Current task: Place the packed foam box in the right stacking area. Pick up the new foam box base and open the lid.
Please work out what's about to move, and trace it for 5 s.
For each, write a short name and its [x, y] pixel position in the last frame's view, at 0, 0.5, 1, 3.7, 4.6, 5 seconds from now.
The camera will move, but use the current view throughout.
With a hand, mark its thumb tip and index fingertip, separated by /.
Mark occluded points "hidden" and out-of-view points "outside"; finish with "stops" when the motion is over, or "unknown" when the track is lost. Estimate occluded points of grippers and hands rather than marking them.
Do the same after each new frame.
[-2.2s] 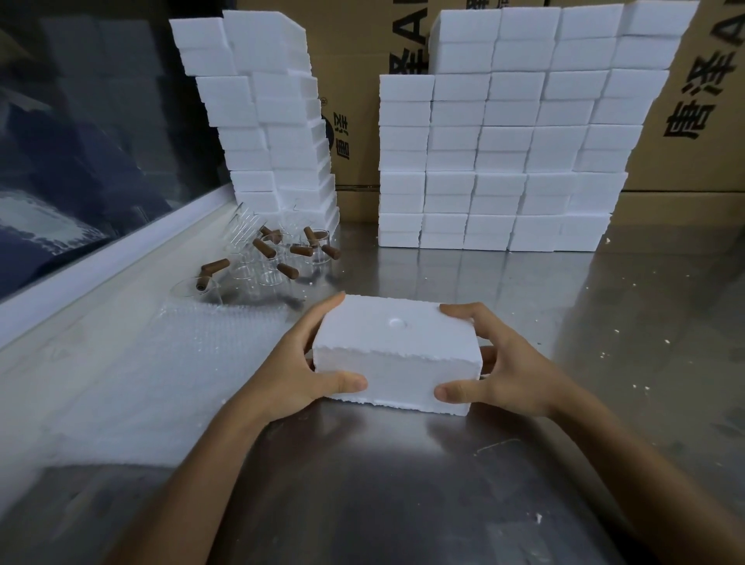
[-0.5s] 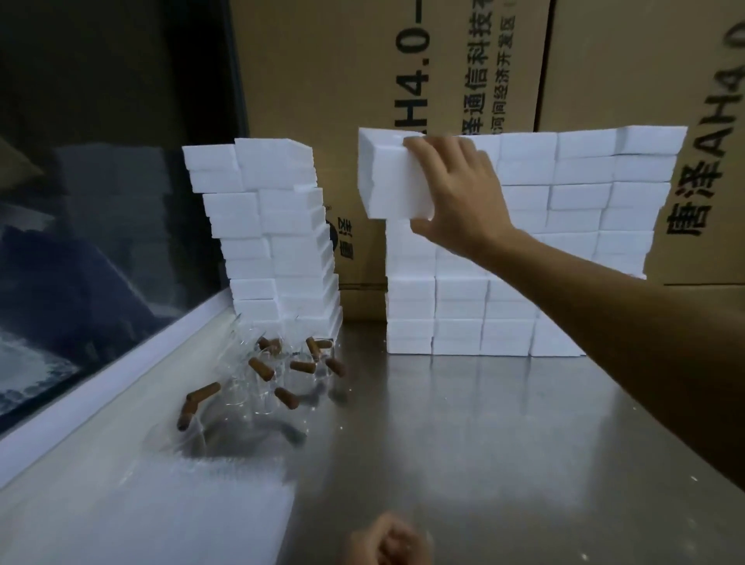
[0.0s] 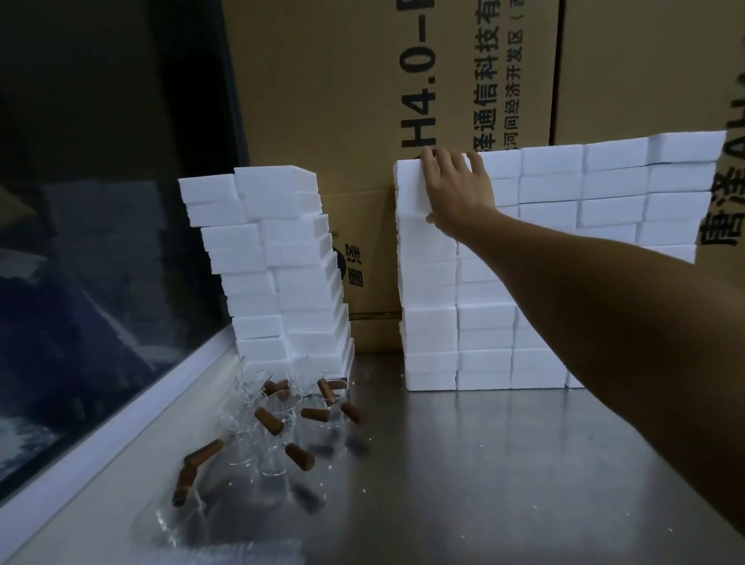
white foam box lid: [275, 179] [275, 179] [275, 179] hidden [373, 379] outside
white foam box base: [278, 205] [278, 205] [278, 205] hidden [376, 422] outside

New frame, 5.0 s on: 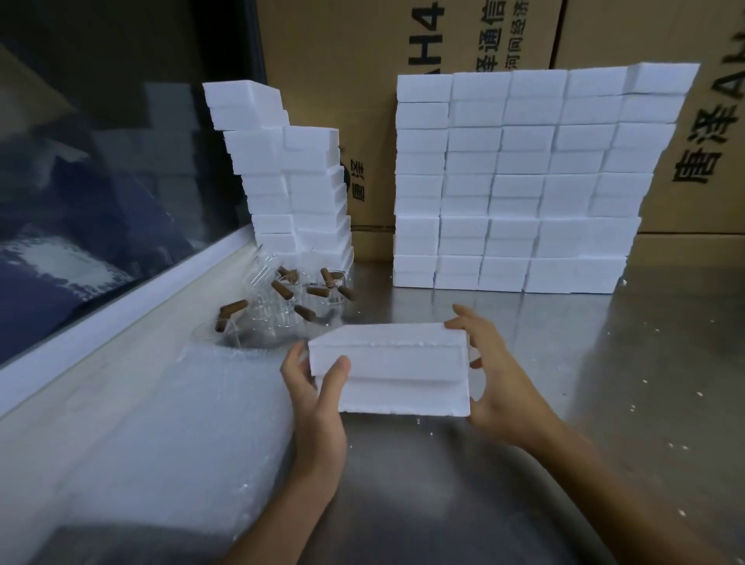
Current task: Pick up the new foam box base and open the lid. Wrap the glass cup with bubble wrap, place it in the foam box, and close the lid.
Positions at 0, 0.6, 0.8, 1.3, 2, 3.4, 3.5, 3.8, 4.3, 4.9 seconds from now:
white foam box lid: [390, 352] [385, 351] [384, 353] [362, 351] [364, 364] stops
white foam box base: [393, 395] [390, 406] [372, 433] stops
glass cup with wooden handle: [290, 287] [290, 287] [290, 287] [290, 287] [290, 287] hidden hidden [283, 287] [336, 289] [384, 370]
left hand: [346, 359]/[321, 340] [354, 356]/[323, 340] [349, 353]/[323, 355] [324, 348]/[319, 374] [330, 373]/[323, 354] [328, 383]/[311, 383] [325, 383]/[309, 382] [331, 379]/[323, 368] [329, 358]/[324, 341] [397, 405]/[370, 336]
right hand: [429, 402]/[445, 321] [416, 441]/[431, 336] [426, 362]/[433, 328] [416, 351]/[411, 370] [422, 363]/[432, 343] [247, 295]/[272, 259] [245, 293]/[266, 261] [253, 276]/[265, 267] [312, 293]/[343, 309] [369, 412]/[382, 349]

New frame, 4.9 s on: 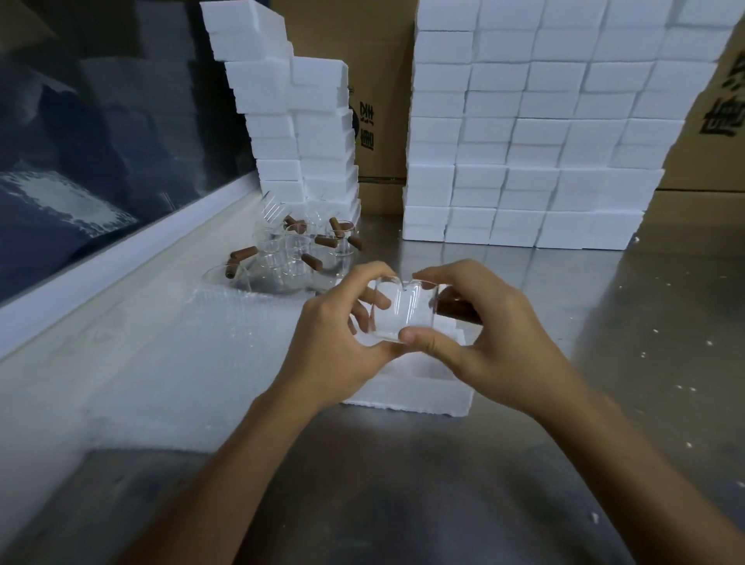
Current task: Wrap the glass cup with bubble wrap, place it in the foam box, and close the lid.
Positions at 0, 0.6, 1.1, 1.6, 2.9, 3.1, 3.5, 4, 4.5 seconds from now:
glass cup with wooden handle: [406, 309] [446, 315] [449, 312] [453, 310] [460, 303] [458, 294] [422, 283] [462, 297] [434, 309]
clear bubble wrap pouch: [198, 370] [199, 372] [231, 305] [290, 264] [339, 297] [346, 290] [365, 275] [383, 271] [406, 269]
left hand: [422, 340]/[396, 272] [278, 315]/[253, 316] [257, 276]/[269, 273] [352, 304]/[313, 291] [328, 317]/[347, 319] [352, 317]/[366, 289] [386, 338]/[390, 301] [394, 339]/[396, 256] [418, 355]/[448, 273]
right hand: [399, 341]/[410, 283] [437, 351]/[461, 287] [438, 349]/[463, 288] [441, 346]/[469, 286] [435, 333]/[474, 308] [472, 303]/[467, 312] [429, 290]/[422, 305] [462, 289]/[451, 286] [425, 291]/[415, 306]

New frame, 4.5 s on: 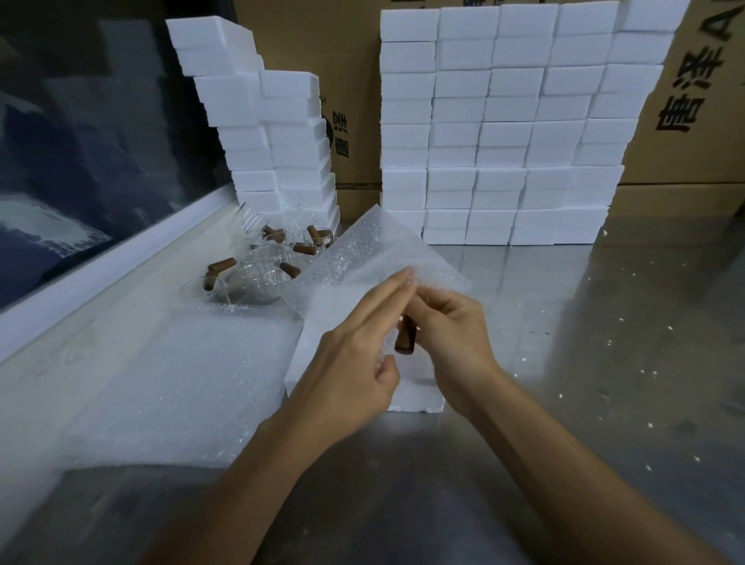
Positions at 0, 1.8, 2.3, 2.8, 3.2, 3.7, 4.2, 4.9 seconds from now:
glass cup with wooden handle: [403, 310] [332, 317] [292, 283] [333, 293] [334, 304] [327, 316] [318, 332] [325, 330]
clear bubble wrap pouch: [372, 274] [378, 326] [322, 245] [361, 259] [358, 255] [339, 279] [323, 279] [315, 300]
left hand: [391, 356]/[414, 276] [326, 295]/[327, 279] [277, 274]/[276, 259] [327, 288]/[313, 272] [339, 298]/[338, 281] [294, 276]/[313, 278] [259, 262]/[299, 268] [257, 261]/[298, 263]
right hand: [395, 294]/[386, 308] [374, 285]/[355, 296] [412, 240]/[401, 254] [370, 281]/[364, 284] [378, 272]/[374, 278] [358, 293]/[358, 301] [359, 283]/[363, 245] [338, 298]/[365, 348]

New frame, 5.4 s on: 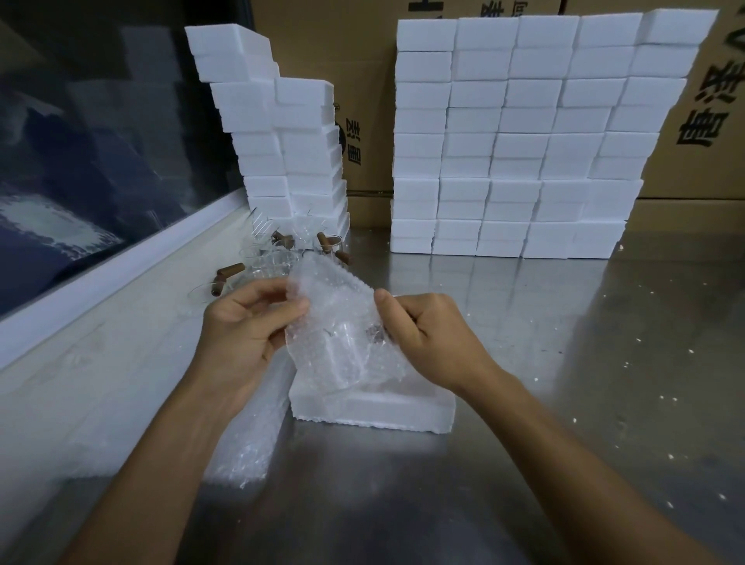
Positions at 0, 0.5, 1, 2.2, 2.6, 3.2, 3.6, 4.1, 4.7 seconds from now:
glass cup with wooden handle: [343, 350] [371, 340] [374, 334] [340, 337] [337, 327] [357, 329] [377, 332] [385, 352] [386, 342]
clear bubble wrap pouch: [341, 326] [375, 332] [377, 318] [344, 334] [341, 327] [360, 329] [379, 330] [388, 350] [388, 341]
left hand: [307, 307]/[301, 281] [395, 352]/[386, 350] [390, 309]/[363, 302] [347, 294]/[329, 311] [309, 304]/[342, 285] [336, 310]/[360, 284] [356, 337]/[359, 303] [372, 362]/[374, 308] [382, 376]/[374, 305]
right hand: [379, 290]/[410, 341] [415, 274]/[417, 331] [416, 261]/[409, 312] [320, 378]/[330, 307] [343, 335]/[326, 333] [365, 322]/[352, 326] [381, 352]/[356, 332] [385, 377]/[356, 349] [374, 378]/[370, 345]

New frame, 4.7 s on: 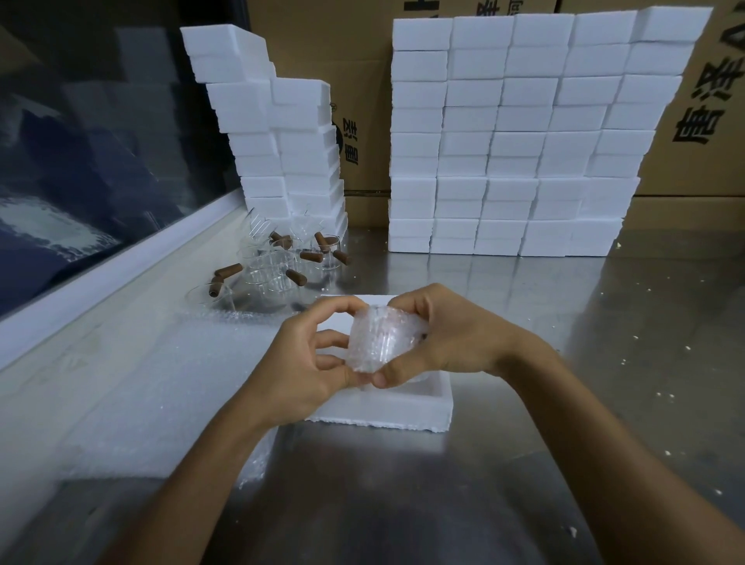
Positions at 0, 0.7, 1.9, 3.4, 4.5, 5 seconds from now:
white foam box lid: [375, 305] [375, 305] [375, 305] [375, 305] [379, 343] [379, 343]
glass cup with wooden handle: [383, 341] [344, 306] [344, 348] [356, 359] hidden hidden
clear bubble wrap pouch: [385, 340] [351, 302] [351, 348] [366, 356] hidden hidden
left hand: [380, 375]/[371, 304] [331, 335]/[320, 282] [355, 366]/[338, 315] [334, 314]/[322, 298] [316, 314]/[296, 338] [319, 314]/[308, 334]
right hand: [371, 377]/[367, 344] [394, 285]/[390, 281] [397, 337]/[397, 327] [428, 320]/[444, 296] [451, 313]/[452, 320] [448, 321]/[442, 322]

